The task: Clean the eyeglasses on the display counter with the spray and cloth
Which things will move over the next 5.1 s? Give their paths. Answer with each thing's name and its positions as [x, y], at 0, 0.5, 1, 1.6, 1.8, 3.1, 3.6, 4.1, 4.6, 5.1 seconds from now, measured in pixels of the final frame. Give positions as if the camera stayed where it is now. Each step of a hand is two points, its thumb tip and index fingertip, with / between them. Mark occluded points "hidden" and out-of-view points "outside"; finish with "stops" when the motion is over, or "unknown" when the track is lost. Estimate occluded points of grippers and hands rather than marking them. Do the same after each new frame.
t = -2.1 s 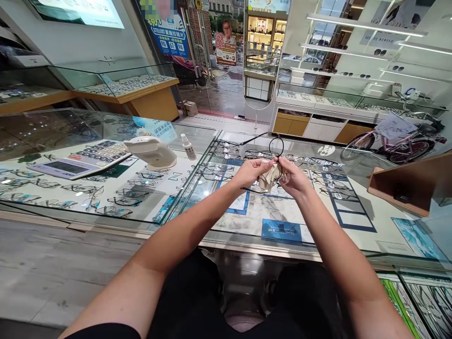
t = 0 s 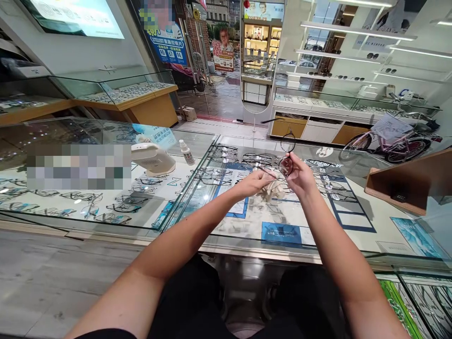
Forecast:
black round-frame eyeglasses: [287, 154] [301, 147] [290, 151] [274, 147] [274, 150] [277, 148] [277, 149] [278, 149] [278, 149] [272, 145]
cream cleaning cloth: [266, 192] [274, 216] stops
left hand: [280, 176]/[273, 185] [288, 202]/[289, 192] [273, 172]/[273, 167] [254, 151]/[254, 153] [251, 145]/[251, 147] [244, 151]/[246, 148] [246, 152]/[248, 148] [247, 152]/[249, 149] [247, 153]/[250, 149] [244, 147]/[245, 145]
right hand: [288, 152]/[287, 155] [303, 146]/[302, 149] [293, 150]/[291, 151] [291, 155]/[290, 146] [287, 156]/[284, 148] [304, 155]/[304, 152] [302, 155]/[301, 152] [300, 155]/[298, 153] stops

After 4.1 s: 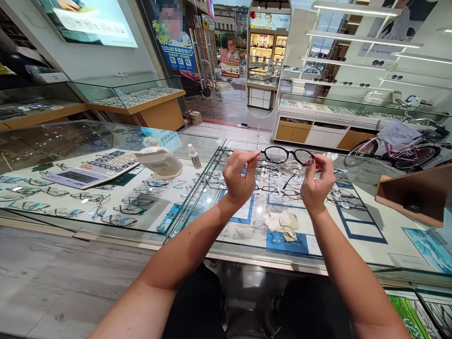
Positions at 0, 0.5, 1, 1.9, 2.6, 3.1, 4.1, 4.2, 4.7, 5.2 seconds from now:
black round-frame eyeglasses: [290, 155] [290, 156] [283, 152] [279, 152] [278, 152] [285, 155] [282, 157] [281, 157] [273, 178] [275, 179]
left hand: [259, 158]/[260, 155] [259, 159]/[262, 155] [254, 152]/[256, 150] [255, 151]/[254, 151] [254, 151]/[255, 149] [257, 155]/[260, 151] [257, 154]/[260, 151] [256, 154]/[259, 150] [256, 156]/[263, 154] [265, 158]/[269, 156]
right hand: [312, 161]/[309, 159] [310, 161]/[308, 159] [309, 161]/[306, 160] [307, 163]/[304, 160] [308, 163]/[304, 159] [312, 158]/[307, 152] [304, 157]/[301, 155] [302, 158]/[300, 155] [279, 177]/[276, 178] [277, 183]/[277, 184]

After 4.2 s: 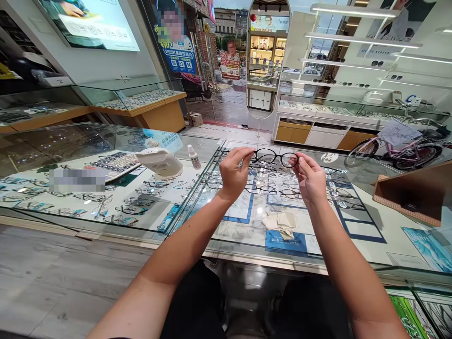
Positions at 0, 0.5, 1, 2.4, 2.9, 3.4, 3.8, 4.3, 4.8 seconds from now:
black round-frame eyeglasses: [278, 157] [269, 177] [271, 179] [269, 168] [245, 154] [236, 158] hidden hidden hidden
left hand: [252, 154]/[256, 150] [252, 156]/[260, 154] [261, 158]/[266, 156] [270, 166]/[265, 168] [236, 157]/[236, 157] [223, 167]/[226, 167] [223, 169]/[224, 168] [227, 164]/[228, 161] [230, 157]/[231, 156]
right hand: [298, 158]/[296, 155] [275, 177]/[272, 177] [273, 182]/[273, 183] [276, 172]/[272, 169] [300, 158]/[296, 172] [302, 158]/[295, 180] [301, 158]/[294, 180] [305, 156]/[299, 177] [301, 157]/[302, 177]

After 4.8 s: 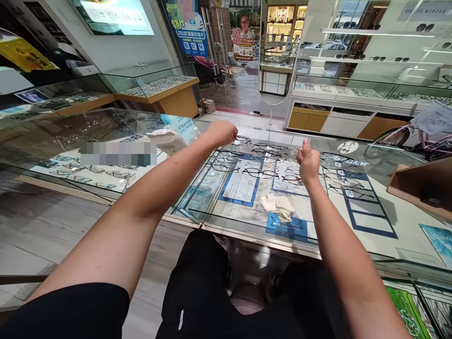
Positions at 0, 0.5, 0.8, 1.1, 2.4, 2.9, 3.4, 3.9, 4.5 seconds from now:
thin metal-frame eyeglasses: [242, 140] [281, 149] [277, 152] [276, 149] [256, 134] [267, 139] [274, 141] [277, 146] [277, 150]
left hand: [233, 140]/[235, 140] [277, 149]/[272, 152] [276, 153]/[271, 155] [275, 152]/[271, 154] [259, 136]/[257, 140] [268, 144]/[264, 146] [271, 149]/[268, 152] [275, 153]/[272, 154] [275, 156]/[275, 155]
right hand: [304, 140]/[304, 162] [293, 146]/[299, 165] [296, 141]/[298, 165] [279, 151]/[284, 157] [286, 152]/[287, 154] [270, 159]/[265, 149] [285, 149]/[292, 131] [274, 156]/[275, 143] [274, 155]/[268, 155]

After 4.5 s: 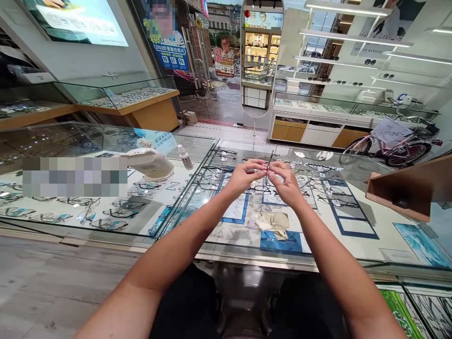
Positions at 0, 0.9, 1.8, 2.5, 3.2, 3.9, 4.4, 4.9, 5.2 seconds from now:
thin metal-frame eyeglasses: [269, 167] [279, 165] [280, 166] [281, 161] [282, 162] [268, 168] [281, 161] stops
small clear spray bottle: [185, 157] [185, 157] [185, 157] [195, 145] [246, 160] [254, 167] [257, 171] [261, 177] [243, 153]
left hand: [268, 173]/[267, 172] [217, 145]/[193, 130] [200, 144]/[193, 140] [199, 149]/[194, 141] [230, 131]/[248, 163] [259, 153]/[255, 171] [267, 161]/[261, 176] [274, 170]/[264, 182] [252, 148]/[248, 160]
right hand: [267, 172]/[260, 172] [277, 167]/[271, 166] [278, 168]/[272, 167] [280, 164]/[272, 164] [281, 163]/[273, 165] [267, 172]/[259, 179] [283, 161]/[272, 166] [286, 159]/[276, 163] [286, 158]/[275, 163]

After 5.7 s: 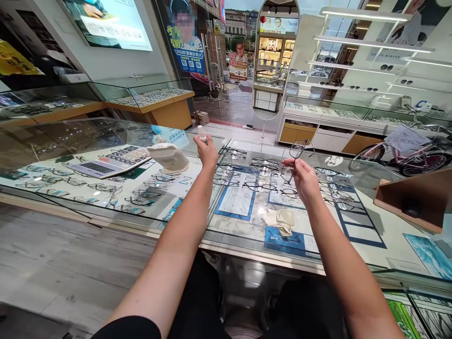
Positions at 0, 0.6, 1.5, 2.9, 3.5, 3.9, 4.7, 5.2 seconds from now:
thin metal-frame eyeglasses: [292, 160] [292, 160] [303, 157] [302, 157] [301, 159] [300, 159] [299, 159] [291, 163]
cream cleaning cloth: [280, 220] [280, 220] [280, 220] [263, 213] [270, 216] [261, 215] [261, 210] [272, 151]
small clear spray bottle: [203, 137] [200, 149] [204, 153] stops
left hand: [207, 137]/[206, 137] [205, 149]/[203, 144] [263, 162]/[265, 159] [276, 197]/[266, 200] [274, 207]/[270, 206] [259, 209]/[261, 204] [265, 203]/[260, 201] [270, 147]/[272, 145]
right hand: [295, 159]/[285, 162] [294, 160]/[285, 162] [307, 154]/[297, 157] [304, 156]/[294, 158] [303, 157]/[293, 159] [301, 157]/[291, 161] [301, 157]/[291, 162] [294, 161]/[283, 167]

